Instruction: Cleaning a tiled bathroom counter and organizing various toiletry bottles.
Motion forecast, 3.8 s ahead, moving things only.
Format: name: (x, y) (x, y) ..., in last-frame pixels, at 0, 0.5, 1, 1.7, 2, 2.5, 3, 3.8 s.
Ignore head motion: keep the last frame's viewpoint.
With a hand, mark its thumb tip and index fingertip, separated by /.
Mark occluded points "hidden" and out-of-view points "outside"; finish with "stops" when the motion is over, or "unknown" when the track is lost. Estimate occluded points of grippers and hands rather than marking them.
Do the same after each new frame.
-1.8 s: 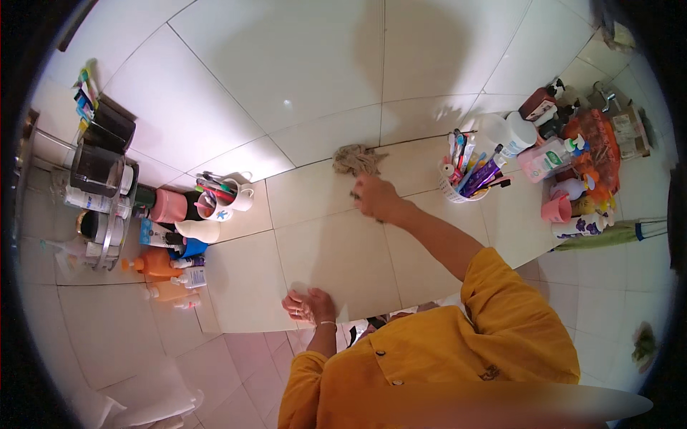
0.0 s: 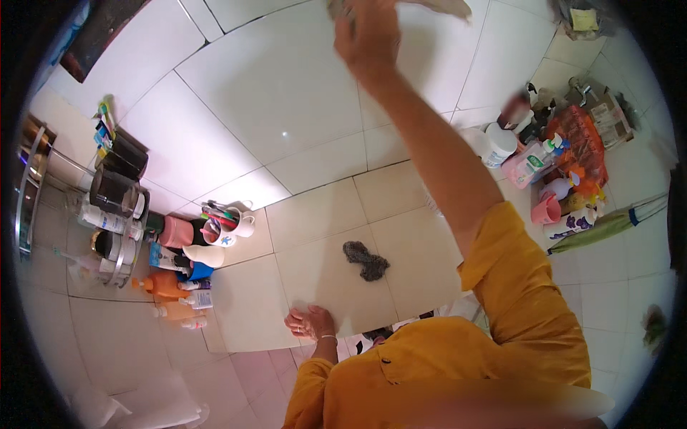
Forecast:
beige cleaning rag: (413, 5) outside (248, 14) (298, 171) (353, 184) (355, 209) (341, 238) hidden
left hand: (313, 307)/(295, 309) (318, 304)/(298, 304) (321, 306)/(300, 309) (325, 301)/(304, 302) (325, 305)/(304, 308) (320, 300)/(300, 303) stops
right hand: (347, 18)/(349, 12) outside outside (314, 178)/(302, 175) (368, 190)/(361, 185) (361, 191)/(358, 191) (345, 217)/(342, 216) unknown

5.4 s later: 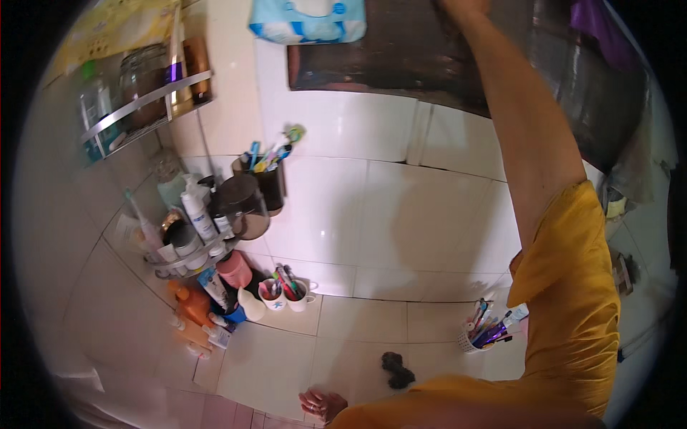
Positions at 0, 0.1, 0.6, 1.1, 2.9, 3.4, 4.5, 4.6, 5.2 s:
beige cleaning rag: hidden hidden (303, 61) (304, 291) (359, 348) stops
white and purple Lux pump bottle: hidden hidden hidden hidden (555, 367) (535, 383) (295, 323) (284, 324) (229, 326)
left hand: (327, 394)/(316, 394) (333, 395)/(315, 393) (334, 392)/(313, 388) (320, 392)/(306, 390) (364, 401)/(355, 393) (373, 396)/(366, 389) (331, 393)/(318, 382) stops
right hand: outside outside (318, 64)/(299, 55) (326, 298)/(314, 290) (576, 351)/(582, 347) (555, 362)/(562, 359) (291, 291)/(304, 286) (281, 294)/(295, 290) (212, 298)/(214, 284)

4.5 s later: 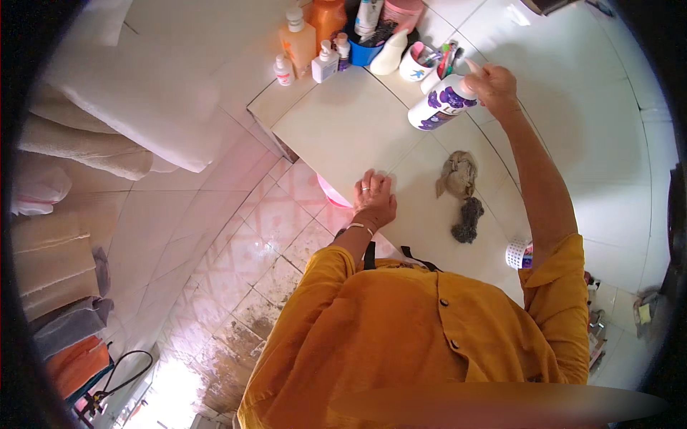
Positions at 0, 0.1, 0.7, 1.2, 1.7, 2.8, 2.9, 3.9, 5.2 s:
white and purple Lux pump bottle: (442, 103) (430, 95) (355, 59) stops
yellow pump bottle: (544, 349) (544, 349) (544, 349) (544, 349) (544, 349) (526, 341) (525, 339) (508, 326) (469, 100)
left hand: (394, 196)/(390, 176) (394, 197)/(389, 176) (395, 198)/(391, 179) (394, 198)/(390, 178) (372, 190)/(371, 171) (382, 208)/(384, 185) (381, 207)/(381, 184) (391, 208)/(396, 189) (383, 203)/(389, 188)
right hand: (469, 73)/(479, 80) (457, 67)/(467, 75) (363, 18)/(371, 8) (376, 49)/(387, 38) (454, 237)/(455, 230) (537, 346)/(536, 348) (536, 345)/(535, 346) (531, 326)/(531, 322) (489, 125)/(500, 118)

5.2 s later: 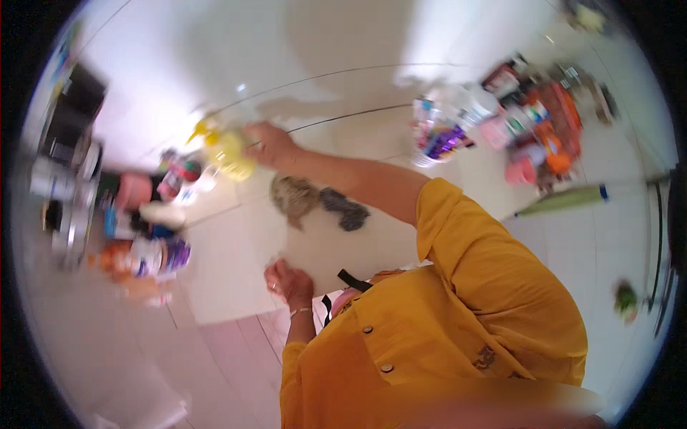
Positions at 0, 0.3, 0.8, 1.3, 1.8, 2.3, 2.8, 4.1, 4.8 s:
pink hand soap bottle with green label: (506, 127) (506, 127) (506, 127) (509, 128) (509, 149) (361, 197) (202, 207) (175, 215) (174, 211)
left hand: (296, 269)/(286, 256) (289, 266)/(277, 254) (279, 260)/(263, 252) (302, 254)/(286, 247) (276, 264)/(260, 257) (280, 265)/(264, 259) (284, 264)/(267, 257) (284, 267)/(267, 259) (237, 192)/(220, 189)
right hand: (250, 149)/(253, 125) (413, 173)/(407, 169) (533, 151)/(538, 147) (524, 114)/(526, 110) (535, 119)/(537, 121) (391, 130)/(383, 129) (169, 176)/(181, 172) (193, 223)/(187, 198) (467, 221)/(464, 220)

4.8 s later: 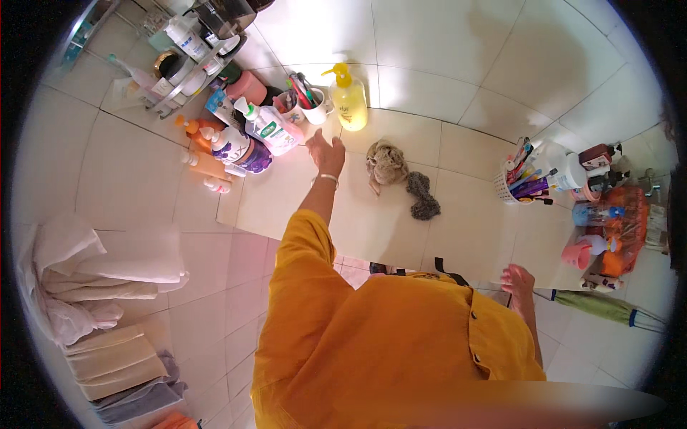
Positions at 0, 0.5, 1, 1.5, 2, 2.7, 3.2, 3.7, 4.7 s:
beige cleaning rag: (386, 163) (386, 163) (386, 163) (386, 163) (386, 163) (386, 163) (386, 163) (377, 178) (336, 227)
clear bottle with blue pump: (593, 214) (593, 214) (593, 214) (593, 214) (593, 214) (593, 221) (570, 224) (421, 239) hidden
white mug holding toothbrushes: (315, 107) (317, 106) (329, 98) (319, 104) stops
left hand: (335, 139)/(321, 129) (330, 116)/(310, 106) (337, 107)/(319, 93) (345, 197)/(331, 177) (346, 221)/(329, 201) (373, 224)/(364, 203) (388, 192)/(380, 166) (379, 197)/(378, 183) (346, 232)/(353, 212)
right hand: (512, 265)/(510, 264) (530, 298)/(526, 297) (548, 286)/(546, 283) (589, 263)/(595, 267) (603, 231)/(618, 226) (613, 213)/(620, 203) (602, 222)/(603, 213) (459, 223)/(455, 216) (354, 218)/(327, 184)

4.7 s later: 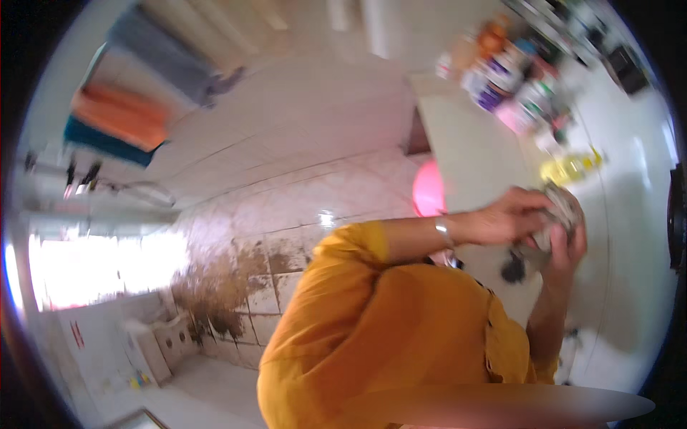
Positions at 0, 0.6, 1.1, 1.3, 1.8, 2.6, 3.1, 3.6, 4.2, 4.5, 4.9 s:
beige cleaning rag: (556, 212) (564, 222) (538, 228) (533, 236) (531, 226) (526, 210) (545, 201) (538, 216) (501, 214) (535, 202) (538, 195)
clear bottle with blue pump: hidden (525, 222) (528, 227) (528, 230) (527, 227) (524, 200) (525, 194) (522, 202) (521, 200) (527, 203) (529, 202)
left hand: (545, 220)/(557, 218) (521, 237)/(532, 207) (524, 233)/(533, 217) (524, 239)/(535, 228) (518, 239)/(532, 224) (543, 187)/(547, 176) (524, 203)/(530, 192) (519, 209)/(533, 194) (487, 213)/(490, 205) (509, 215)/(528, 186) (518, 203)/(536, 187)
right hand: (561, 223)/(566, 189) (559, 223)/(567, 207) (550, 222)/(541, 217) (546, 220)/(536, 217) (530, 212)/(521, 209) (528, 206)/(518, 198) (541, 204)/(542, 196) (515, 227)/(525, 219) (500, 229)/(504, 215) (537, 208)/(539, 195) (543, 206)/(539, 192)

